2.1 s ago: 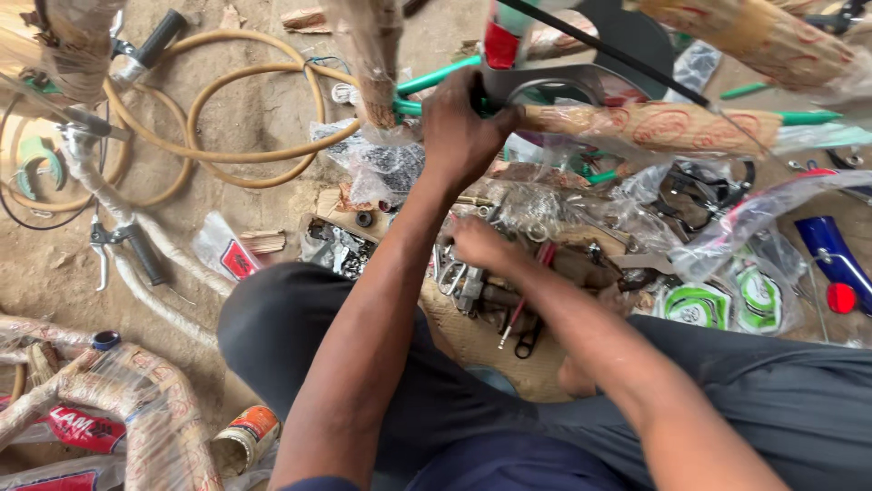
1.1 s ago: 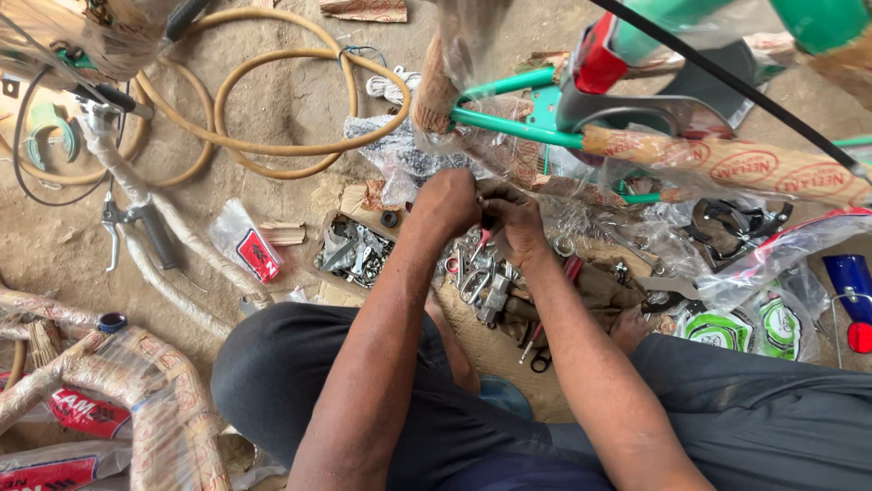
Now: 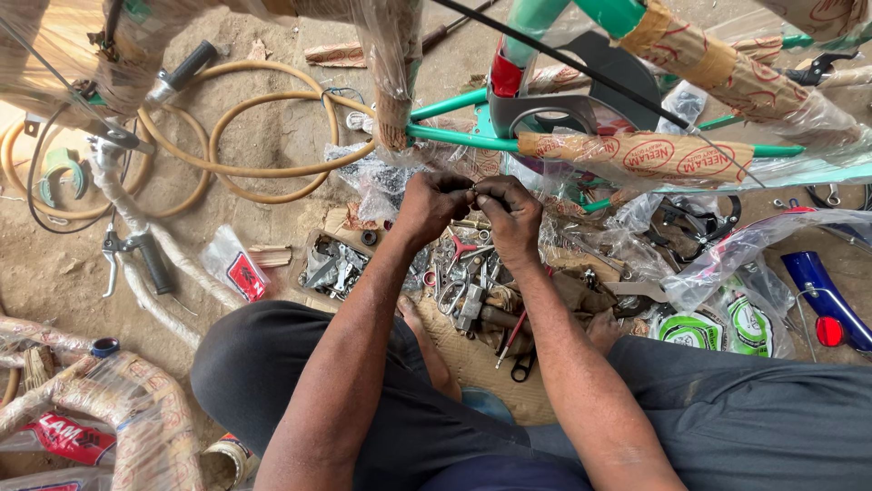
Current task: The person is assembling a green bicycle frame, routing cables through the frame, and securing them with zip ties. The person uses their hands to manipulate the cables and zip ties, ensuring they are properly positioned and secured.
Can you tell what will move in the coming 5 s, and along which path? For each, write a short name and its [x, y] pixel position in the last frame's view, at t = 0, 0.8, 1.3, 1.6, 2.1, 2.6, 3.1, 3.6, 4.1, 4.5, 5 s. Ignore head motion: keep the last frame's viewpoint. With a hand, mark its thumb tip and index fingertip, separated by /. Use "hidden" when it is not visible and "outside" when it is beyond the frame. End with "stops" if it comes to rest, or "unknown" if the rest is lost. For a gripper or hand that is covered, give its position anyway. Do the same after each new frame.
green bicycle frame wrapped in brown paper: [525, 82] [525, 82] [525, 82] [525, 82] [525, 82] [525, 82] [523, 48] [476, 71] [507, 61] [492, 51] [427, 95]
green mudguard in clear plastic: [804, 170] [804, 170] [804, 170] [804, 170] [804, 170] [804, 170] outside [865, 129] outside outside [815, 103]
left hand: [471, 194]/[473, 190] [468, 199]/[471, 200] [469, 201]/[471, 202] [468, 198]/[473, 199] [467, 191]/[472, 196] [474, 176]/[476, 179] [462, 116]/[459, 121] [445, 131]/[443, 144] [503, 143]/[490, 140] [487, 120]/[457, 127] [450, 171]/[445, 167]
right hand: [480, 199]/[479, 191] [476, 202]/[474, 182] [478, 204]/[476, 188] [479, 203]/[478, 190] [484, 194]/[479, 186] [489, 186]/[485, 178] [525, 158]/[519, 155] [489, 169]/[484, 173] [496, 169]/[492, 153] [489, 151]/[491, 145] [475, 168]/[477, 164]

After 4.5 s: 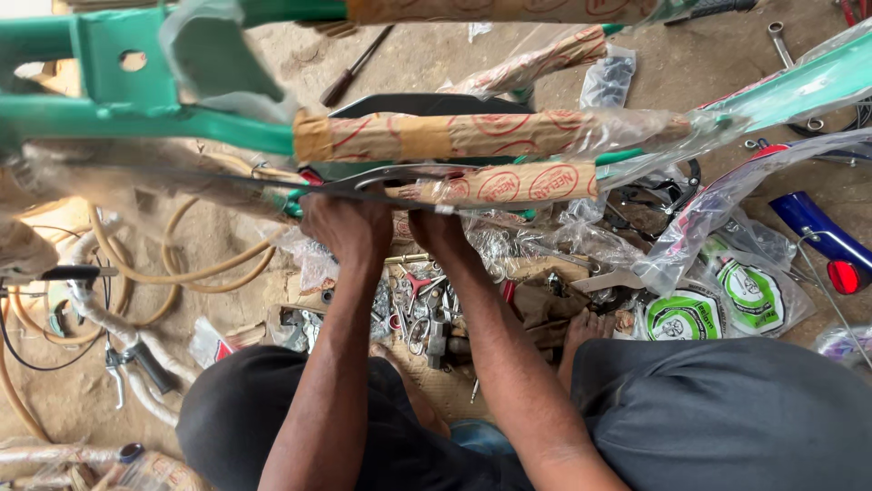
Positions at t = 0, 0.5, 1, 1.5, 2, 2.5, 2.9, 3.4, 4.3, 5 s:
green bicycle frame wrapped in brown paper: [300, 139] [270, 198] [268, 258] [311, 235] [353, 164] [352, 158] [342, 157] [331, 149] [218, 196] [274, 202]
green mudguard in clear plastic: [722, 123] [641, 115] [572, 125] [553, 129] [571, 168] [544, 148] [544, 148] [682, 108] [630, 122] [604, 113]
left hand: [375, 171]/[354, 184] [373, 220]/[370, 216] [380, 255]/[374, 248] [407, 239]/[394, 226] [387, 177]/[366, 182] [391, 171]/[379, 195] [397, 186]/[377, 185] [384, 183]/[371, 188] [340, 210]/[344, 207] [389, 238]/[367, 216]
right hand: [402, 192]/[404, 184] [398, 210]/[401, 204] [395, 218]/[397, 209] [403, 210]/[403, 199] [407, 189]/[408, 175] [341, 309]/[343, 291] [350, 289]/[350, 259] [422, 201]/[416, 207] [380, 200]/[379, 183] [389, 201]/[378, 185]

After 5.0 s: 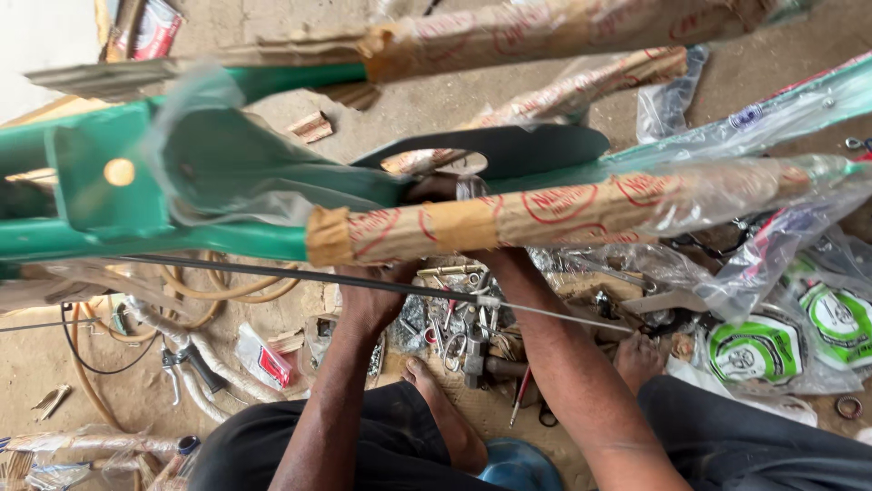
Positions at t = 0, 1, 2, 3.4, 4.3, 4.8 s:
green bicycle frame wrapped in brown paper: [300, 232] [409, 185] [417, 171] [392, 147] [426, 106] [511, 88]
green mudguard in clear plastic: [681, 153] [710, 137] [709, 211] [796, 143] [782, 149] [835, 121]
left hand: [422, 255]/[399, 230] [415, 236]/[398, 213] [412, 242]/[405, 216] [414, 237]/[406, 210] [416, 220]/[414, 204] [476, 225]/[464, 208]
right hand: [422, 215]/[410, 197] [454, 206]/[454, 194] [451, 192]/[448, 181] [447, 203]/[440, 194] [462, 187]/[456, 178] [504, 183]/[506, 174]

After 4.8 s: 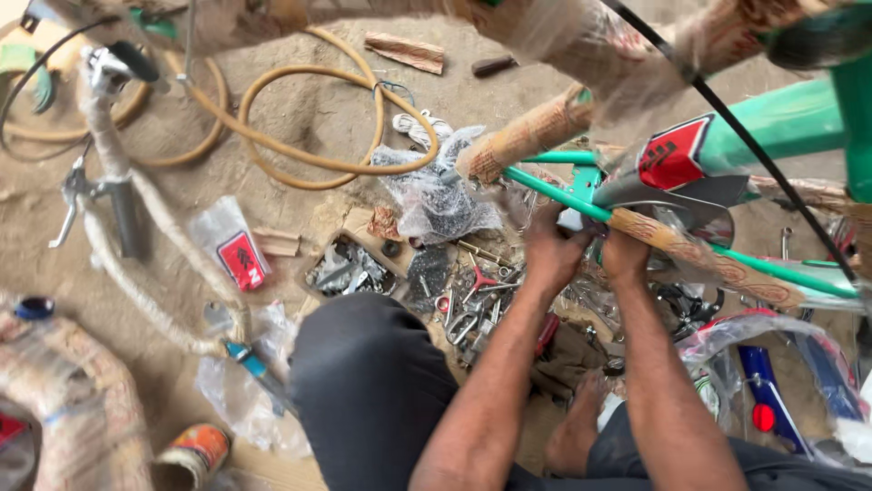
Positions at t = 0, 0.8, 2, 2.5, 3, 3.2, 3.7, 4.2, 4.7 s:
green bicycle frame wrapped in brown paper: [681, 150] [716, 162] [644, 137] [607, 156] [612, 158] [611, 150] [613, 137] [625, 135] [635, 128]
green mudguard in clear plastic: [811, 280] [840, 302] stops
large flat silver spanner: [624, 355] [624, 355] [624, 355] [624, 355] [629, 358] [631, 360] [636, 364] [666, 332] [653, 305]
left hand: [590, 229]/[573, 210] [613, 218]/[602, 205] [551, 181]/[556, 186] [566, 130]/[575, 153] [574, 125]/[572, 162] [579, 128]/[575, 164] [580, 124]/[590, 153] [592, 119]/[585, 147] [597, 122]/[598, 144]
right hand: [602, 210]/[605, 204] [680, 213]/[722, 201] [666, 280]/[682, 278] [510, 317]/[507, 303] [605, 342]/[618, 329] [603, 350]/[597, 339] [617, 360]/[624, 349] [648, 312]/[662, 305] [633, 285]/[654, 271]

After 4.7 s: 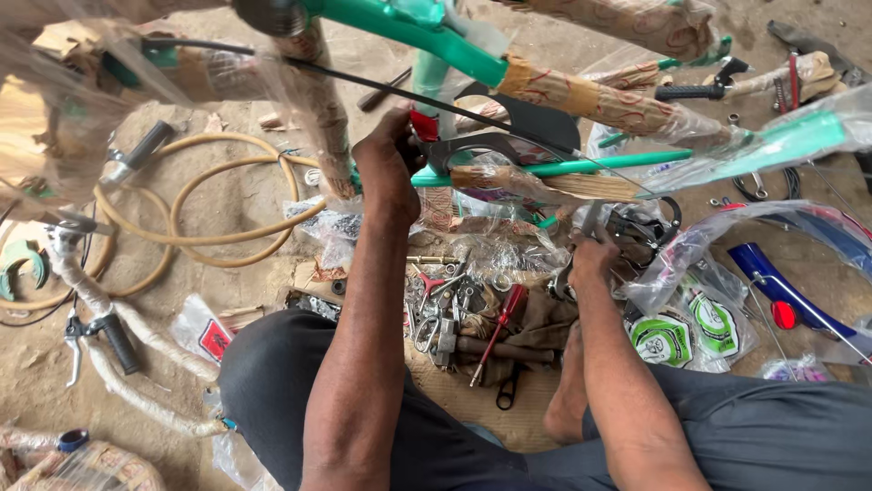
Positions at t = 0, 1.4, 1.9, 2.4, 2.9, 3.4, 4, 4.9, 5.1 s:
green bicycle frame wrapped in brown paper: [433, 95] [445, 129] [440, 107] [429, 112] [426, 121] [425, 96] [426, 87] [437, 79] [438, 78]
large flat silver spanner: [586, 239] [581, 268] stops
small silver wrench: hidden hidden hidden hidden [458, 285] [460, 297] [535, 252] hidden hidden
left hand: [399, 106]/[411, 123] [448, 175]/[431, 161] [434, 169]/[428, 164] [449, 171]/[434, 153] [445, 154]/[428, 154] [462, 159]/[443, 155] [524, 302]/[506, 263] [462, 201]/[433, 175] [462, 156]/[425, 155]
right hand: [570, 228]/[587, 206] [437, 296]/[427, 281] [386, 310]/[404, 298] [467, 242]/[467, 230] [461, 288]/[460, 268] [453, 332]/[465, 317] [555, 235]/[551, 239] [770, 298]/[725, 288] [821, 118]/[789, 121]

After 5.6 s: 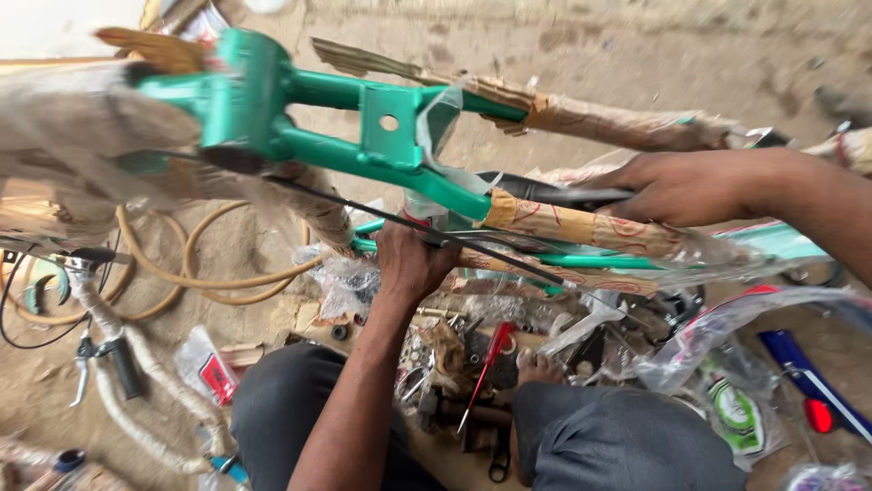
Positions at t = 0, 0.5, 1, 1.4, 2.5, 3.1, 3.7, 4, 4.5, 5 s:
green bicycle frame wrapped in brown paper: [416, 177] [392, 223] [344, 263] [321, 264] [420, 229] [414, 230] [430, 226] [429, 223] [438, 223] [374, 252]
dark metal pliers: [552, 194] [517, 226] [498, 233] [491, 235] [508, 222] [523, 228] [524, 222] [527, 230] [511, 219] [484, 234]
left hand: [458, 234]/[450, 224] [455, 238]/[435, 233] [448, 274]/[435, 275] [448, 281]/[436, 276] [454, 242]/[442, 237] [455, 242]/[436, 232] [458, 242]/[440, 228] [455, 236]/[445, 223] [456, 236]/[439, 224] [446, 256]/[444, 264]
right hand: [609, 216]/[598, 195] [529, 242]/[514, 227] [522, 254]/[499, 230] [538, 255]/[503, 234] [548, 245]/[508, 230] [565, 256]/[530, 248] [544, 249]/[497, 233] [544, 256]/[509, 233] [554, 239]/[502, 226] [541, 246]/[489, 229]

